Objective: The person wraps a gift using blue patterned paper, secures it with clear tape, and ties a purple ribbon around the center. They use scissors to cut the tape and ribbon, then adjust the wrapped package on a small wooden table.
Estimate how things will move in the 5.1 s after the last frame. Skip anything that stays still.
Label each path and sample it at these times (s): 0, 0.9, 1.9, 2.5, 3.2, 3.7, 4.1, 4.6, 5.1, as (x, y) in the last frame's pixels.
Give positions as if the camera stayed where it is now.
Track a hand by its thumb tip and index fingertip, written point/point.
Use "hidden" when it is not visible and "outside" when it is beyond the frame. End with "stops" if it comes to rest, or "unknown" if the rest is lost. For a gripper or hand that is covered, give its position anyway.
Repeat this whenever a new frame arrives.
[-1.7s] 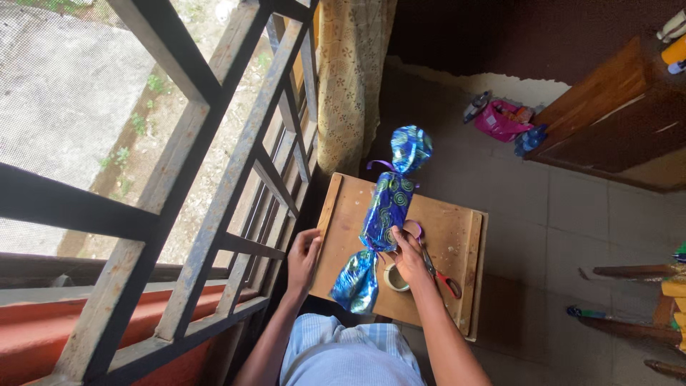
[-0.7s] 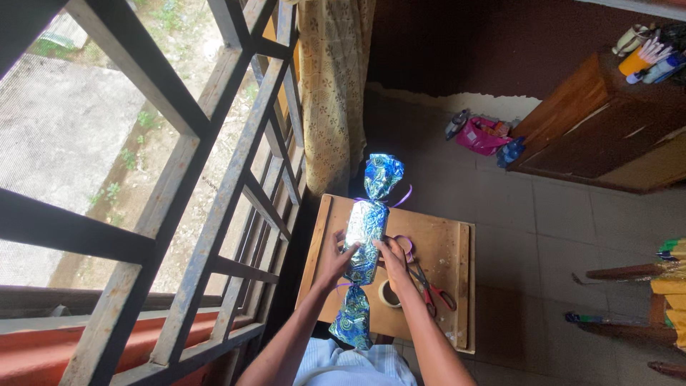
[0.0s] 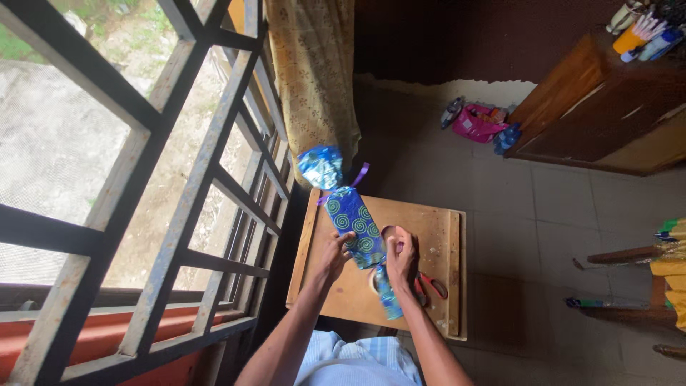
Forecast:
blue patterned candy-shaped gift: (354, 223) (390, 241) (384, 258) (391, 249) (389, 250) (396, 247) (393, 246) (387, 247) (376, 246)
left hand: (353, 234)/(354, 230) (364, 256)/(356, 243) (339, 253)/(353, 248) (363, 269)/(359, 245) (338, 260)/(358, 243) (382, 281)/(378, 249) (377, 271)/(378, 244) (364, 253)/(374, 236) (373, 264)/(365, 241)
right hand: (393, 240)/(397, 232) (417, 251)/(407, 249) (411, 272)/(404, 265) (436, 246)/(414, 243) (433, 231)/(414, 221) (421, 211)/(399, 213) (424, 216)/(404, 215) (429, 236)/(415, 236) (395, 236)/(387, 234)

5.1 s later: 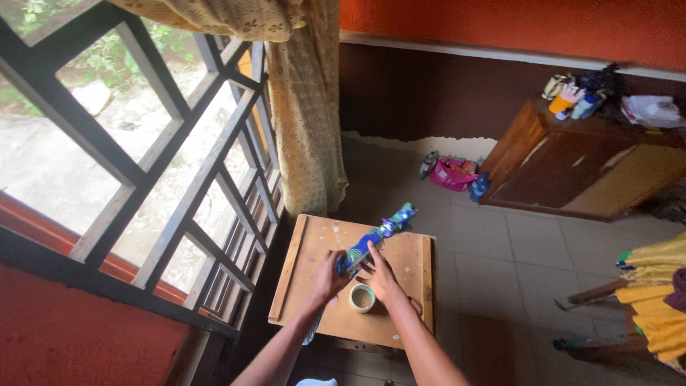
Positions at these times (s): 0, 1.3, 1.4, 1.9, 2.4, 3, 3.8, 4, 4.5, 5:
blue patterned candy-shaped gift: (355, 257) (331, 264) stops
left hand: (351, 271)/(344, 250) (324, 267)/(324, 272) (323, 269)/(323, 271) (304, 269)/(306, 267) (336, 325)/(340, 320) (365, 342)/(365, 336) (375, 341)/(374, 335) (375, 337)/(374, 332) (362, 328)/(362, 323) (361, 325)/(359, 318)
right hand: (371, 247)/(366, 249) (382, 300)/(381, 300) (388, 307)/(387, 307) (386, 300)/(384, 301) (384, 289)/(381, 289) (396, 307)/(392, 304) (402, 308)/(397, 307) (397, 307)/(392, 307) (391, 295)/(385, 296) (404, 291)/(395, 291)

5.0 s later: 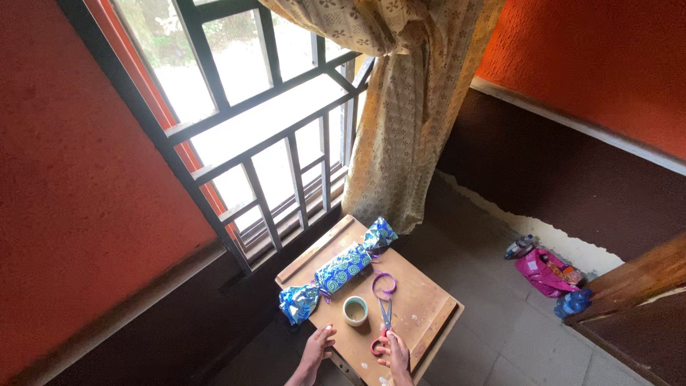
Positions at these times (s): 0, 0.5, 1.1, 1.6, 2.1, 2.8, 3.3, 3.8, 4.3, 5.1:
blue patterned candy-shaped gift: (343, 269) (343, 269) (352, 282) (352, 275) (366, 278) (363, 255) (343, 238) (345, 239) (345, 239) (355, 236)
left hand: (331, 323)/(336, 320) (338, 324)/(340, 321) (338, 303)/(329, 277) (344, 307)/(334, 268) (336, 278)/(356, 285) (351, 271)/(358, 253) (336, 261)/(345, 246) (341, 253)/(349, 238) (341, 254)/(349, 234) (346, 250)/(356, 232)
right hand: (389, 326)/(385, 324) (392, 327)/(387, 326) (372, 334)/(379, 333) (372, 340)/(378, 341) (385, 272)/(386, 281) (370, 255)/(396, 252) (372, 234)/(377, 213) (367, 250)/(373, 247) (397, 246)/(390, 234) (424, 258)/(428, 266)

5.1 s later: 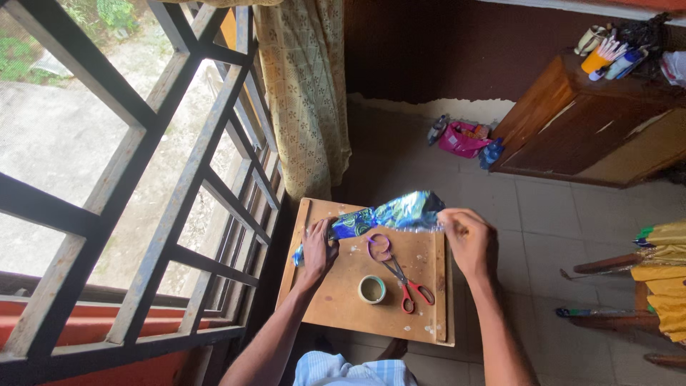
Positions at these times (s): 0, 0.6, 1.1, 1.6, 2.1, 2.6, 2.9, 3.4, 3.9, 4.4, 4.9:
blue patterned candy-shaped gift: (344, 227) (375, 224) (397, 221) (399, 222) (401, 222) (403, 220) (400, 219) (404, 220) (408, 220) stops
left hand: (335, 241)/(334, 218) (366, 231)/(360, 219) (332, 278)/(341, 262) (349, 269)/(356, 275) (329, 272)/(327, 272) (343, 273)/(343, 285) (337, 268)/(344, 265) (313, 270)/(322, 268) (357, 284)/(344, 282) (346, 291)/(342, 287) (351, 302)/(348, 298)
right hand: (441, 217)/(443, 220) (384, 235)/(379, 233) (398, 228)/(394, 231) (400, 229)/(397, 234) (402, 226)/(400, 231) (403, 226)/(401, 230) (400, 227)/(398, 230) (402, 227)/(403, 233) (407, 226)/(409, 231) (407, 226)/(406, 230) (413, 226)/(409, 230)

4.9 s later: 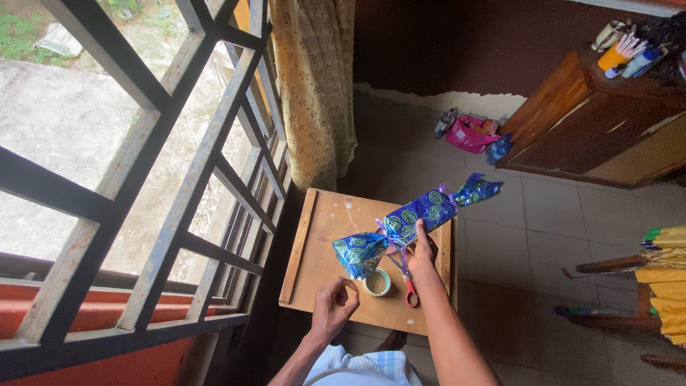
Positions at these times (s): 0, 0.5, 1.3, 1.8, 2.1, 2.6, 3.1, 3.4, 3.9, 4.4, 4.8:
blue patterned candy-shaped gift: (419, 218) (398, 221) (350, 236) (343, 237) (339, 244) (352, 236) (382, 236) (381, 237) (385, 243) (385, 240) (380, 234)
left hand: (357, 295)/(353, 291) (315, 270)/(334, 284) (306, 263)/(307, 260) (348, 268)/(333, 244) (327, 269)/(323, 258) (321, 283)/(328, 284) (354, 244)/(354, 236) (355, 257)/(351, 240) (353, 253)/(351, 238) (354, 246)/(348, 224) (348, 248)/(340, 228)
right hand: (420, 221)/(416, 225) (403, 227)/(398, 230) (355, 243)/(354, 241) (343, 242)/(341, 244) (339, 244)/(343, 241) (352, 240)/(354, 239) (387, 249)/(382, 246) (422, 246)/(407, 243) (413, 243)/(404, 239) (411, 252)/(408, 240) (411, 248)/(409, 242)

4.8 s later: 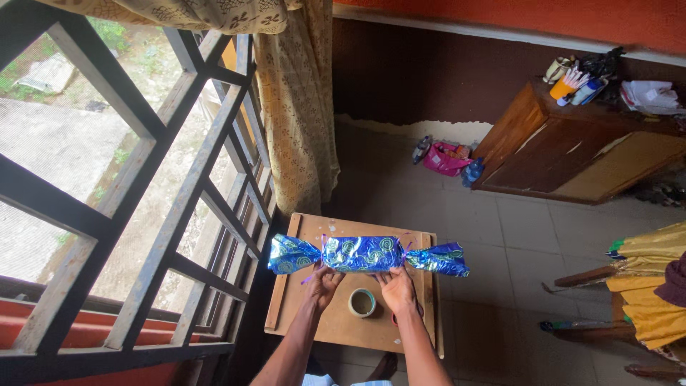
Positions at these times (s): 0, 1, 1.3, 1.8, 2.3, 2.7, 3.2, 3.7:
blue patterned candy-shaped gift: (362, 253) (351, 262) (340, 260) (330, 281) stops
left hand: (332, 269)/(324, 249) (327, 278)/(318, 262) (313, 268)/(324, 272) (298, 283)/(324, 284) (314, 304)/(323, 306) (320, 307)/(328, 305) (319, 332)/(326, 320) (334, 354)/(335, 335)
right hand: (393, 265)/(391, 259) (383, 255)/(379, 255) (368, 242)/(366, 243) (344, 267)/(352, 259) (360, 263)/(361, 258) (377, 281)/(372, 281) (409, 293)/(396, 290) (418, 300)/(402, 297)

